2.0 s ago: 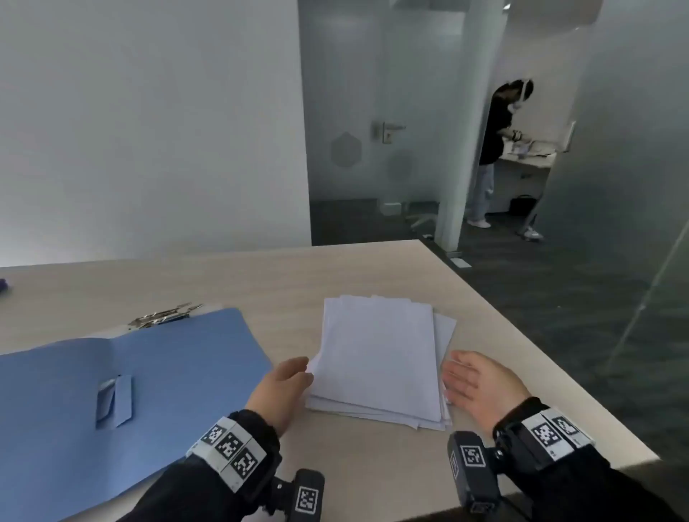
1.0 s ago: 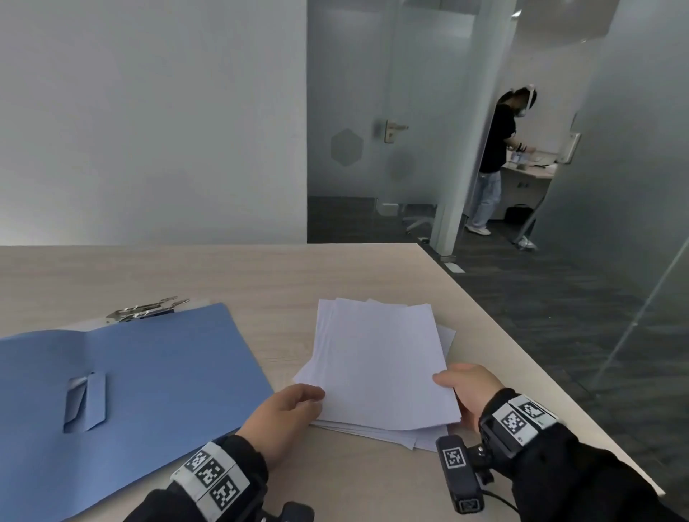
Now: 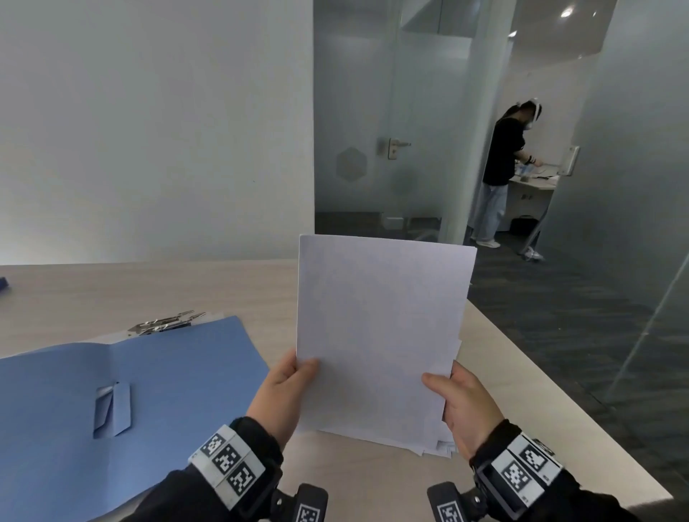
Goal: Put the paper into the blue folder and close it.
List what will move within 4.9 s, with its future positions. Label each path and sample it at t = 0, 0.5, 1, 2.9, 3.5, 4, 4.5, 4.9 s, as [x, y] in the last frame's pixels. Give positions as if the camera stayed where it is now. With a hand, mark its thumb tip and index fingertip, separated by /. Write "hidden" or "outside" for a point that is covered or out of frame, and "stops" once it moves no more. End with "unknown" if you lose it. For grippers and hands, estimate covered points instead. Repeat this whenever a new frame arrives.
white paper sheets: [381, 342] [278, 351] [200, 382] [233, 448] hidden hidden hidden hidden
blue folder: [121, 407] [121, 407] [121, 407] [219, 389] [198, 360] [205, 366] [205, 373] [209, 374]
left hand: [314, 360]/[330, 349] [215, 383]/[233, 378] [41, 491]/[64, 501] [121, 453]/[124, 423] [100, 430]/[92, 385] [51, 384]/[48, 397] [64, 386]/[60, 415] [79, 390]/[87, 413]
right hand: [424, 377]/[411, 359] [344, 376]/[326, 368] [254, 379]/[248, 384] [240, 394]/[228, 391] [242, 391]/[229, 375] [262, 378]/[242, 364] [265, 378]/[244, 362] [269, 373]/[248, 357]

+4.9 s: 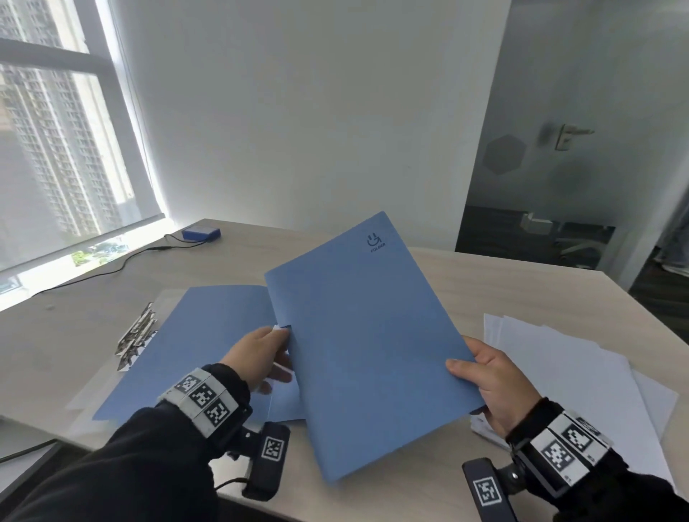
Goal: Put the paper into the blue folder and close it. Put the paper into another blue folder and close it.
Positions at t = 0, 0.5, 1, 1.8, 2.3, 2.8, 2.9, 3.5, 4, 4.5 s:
blue folder: [368, 344] [353, 340] [434, 282] [446, 290] stops
white paper sheets: hidden hidden hidden [553, 404] [553, 404] [566, 415] [568, 415] [581, 427] [613, 426] [630, 337]
left hand: [288, 330]/[291, 350] [297, 327]/[300, 321] [314, 350]/[322, 352] [451, 377]/[467, 382] [509, 401]/[502, 367] [517, 424]/[517, 380] [522, 423]/[515, 380] [526, 418]/[518, 380] [529, 413]/[514, 377] [562, 310]/[577, 309]
right hand: [445, 363]/[427, 342] [444, 378]/[428, 370] [481, 320]/[474, 307] [632, 399]/[612, 395] outside outside/[674, 470] outside/[671, 469] outside/[676, 475] outside outside

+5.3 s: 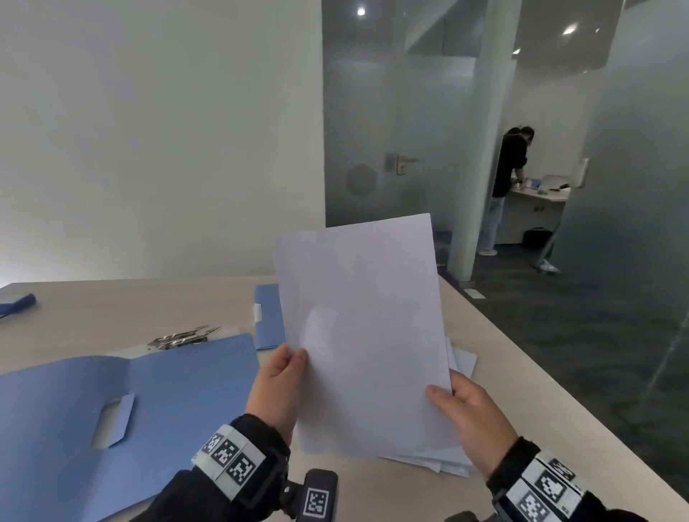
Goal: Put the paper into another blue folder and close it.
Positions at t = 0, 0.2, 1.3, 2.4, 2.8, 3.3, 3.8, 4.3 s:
blue folder: [118, 420] [118, 420] [22, 449] [175, 431] [201, 394] [220, 394] [211, 400] [289, 328]
white paper sheets: [366, 339] [301, 368] [192, 397] [272, 451] hidden hidden hidden hidden
left hand: [306, 351]/[313, 369] [231, 378]/[247, 381] outside [98, 489]/[96, 430] [138, 442]/[129, 404] [113, 390]/[112, 412] [140, 401]/[148, 388] [182, 396]/[194, 392]
right hand: [431, 387]/[414, 377] [361, 391]/[343, 386] [226, 413]/[214, 412] [251, 401]/[242, 421] [269, 399]/[262, 388] [303, 396]/[286, 383] [286, 405]/[275, 391] [354, 350]/[345, 338]

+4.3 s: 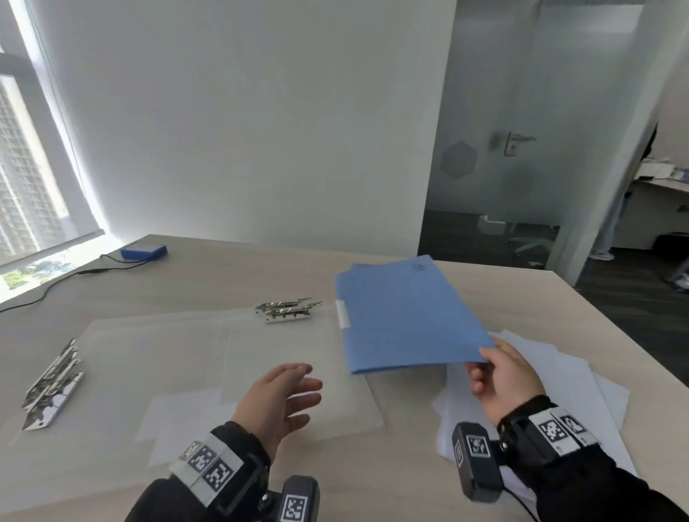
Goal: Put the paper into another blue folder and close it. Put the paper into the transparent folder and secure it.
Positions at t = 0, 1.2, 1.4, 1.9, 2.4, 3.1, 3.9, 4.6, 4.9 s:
blue folder: [407, 317] [412, 304] stops
white paper sheets: hidden [540, 422] [540, 422] [566, 429] [574, 428] [604, 383] [640, 398] [645, 393] [635, 392]
left hand: [304, 369]/[313, 368] [462, 400]/[488, 406] [487, 400]/[474, 375] [505, 434]/[504, 423] [513, 437]/[498, 401] [514, 358]/[507, 351] [546, 381]/[555, 368] [559, 431]/[556, 413] [541, 444]/[554, 434]
right hand: [481, 356]/[473, 340] [653, 443]/[637, 435] [672, 467]/[659, 461] [666, 496]/[652, 490] [662, 493]/[655, 492] outside outside/[682, 432] outside outside/[675, 438]

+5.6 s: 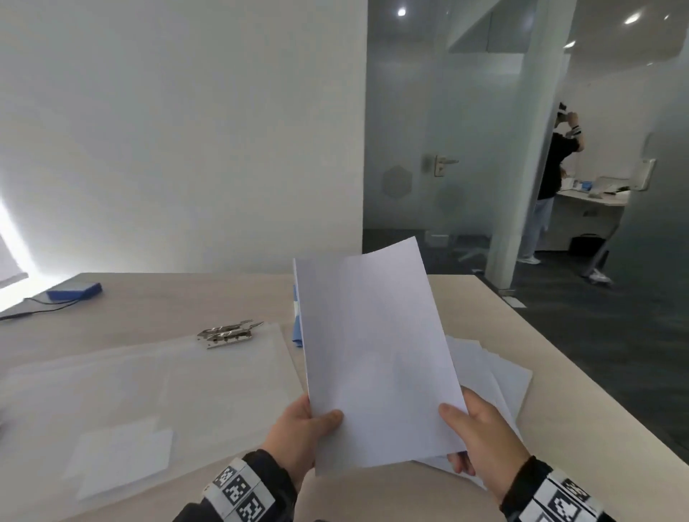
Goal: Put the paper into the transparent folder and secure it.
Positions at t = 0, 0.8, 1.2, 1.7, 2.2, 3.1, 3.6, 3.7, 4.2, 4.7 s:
white paper sheets: [377, 361] [191, 388] [149, 400] [131, 425] [126, 443] [129, 450] [131, 447] [129, 448] [145, 418] [145, 418]
transparent folder with side clip: [108, 425] [108, 425] [94, 499] [69, 505] [30, 514] outside outside outside [210, 424] [210, 424]
left hand: [343, 422]/[343, 403] outside outside outside outside outside [8, 504]/outside [4, 500]/outside [104, 447]/[120, 443] [338, 418]/[348, 421]
right hand: [442, 403]/[425, 397] [229, 409]/[219, 411] [187, 415]/[173, 418] [173, 430]/[159, 432] [167, 437]/[154, 441] [168, 441]/[157, 445] [168, 441]/[158, 443] [168, 438]/[159, 436] [203, 431]/[199, 430] [462, 409]/[446, 408]

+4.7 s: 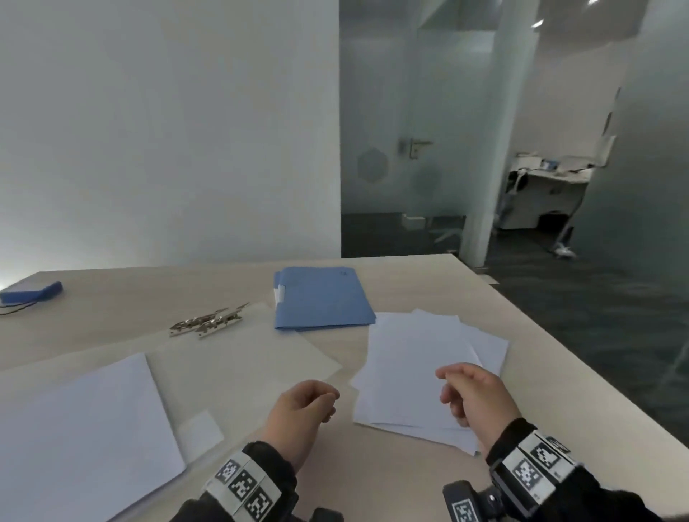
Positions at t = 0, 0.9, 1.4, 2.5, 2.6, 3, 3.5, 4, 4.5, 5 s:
white paper sheets: [420, 371] [435, 382] [444, 390] [457, 391] [458, 389] [470, 353] [463, 338] [469, 348] [455, 347] [358, 330]
transparent folder with top clip: [231, 377] [231, 377] [231, 377] [231, 377] [231, 377] [231, 377] [231, 377] [231, 377] [231, 377] [232, 412]
left hand: [329, 399]/[339, 401] [396, 409]/[395, 368] [402, 404]/[397, 371] [397, 403]/[410, 387] [396, 402]/[410, 387] [393, 350]/[380, 327] [404, 317]/[410, 314] [411, 357]/[423, 344] [289, 355]/[294, 356] [233, 393]/[253, 412]
right hand: [450, 381]/[435, 381] [526, 397]/[512, 398] [514, 394]/[512, 408] [504, 385]/[506, 395] [509, 390]/[505, 394] [537, 359]/[524, 361] [530, 349]/[519, 348] [518, 376]/[509, 365] [501, 364]/[489, 359] [391, 349]/[380, 348]

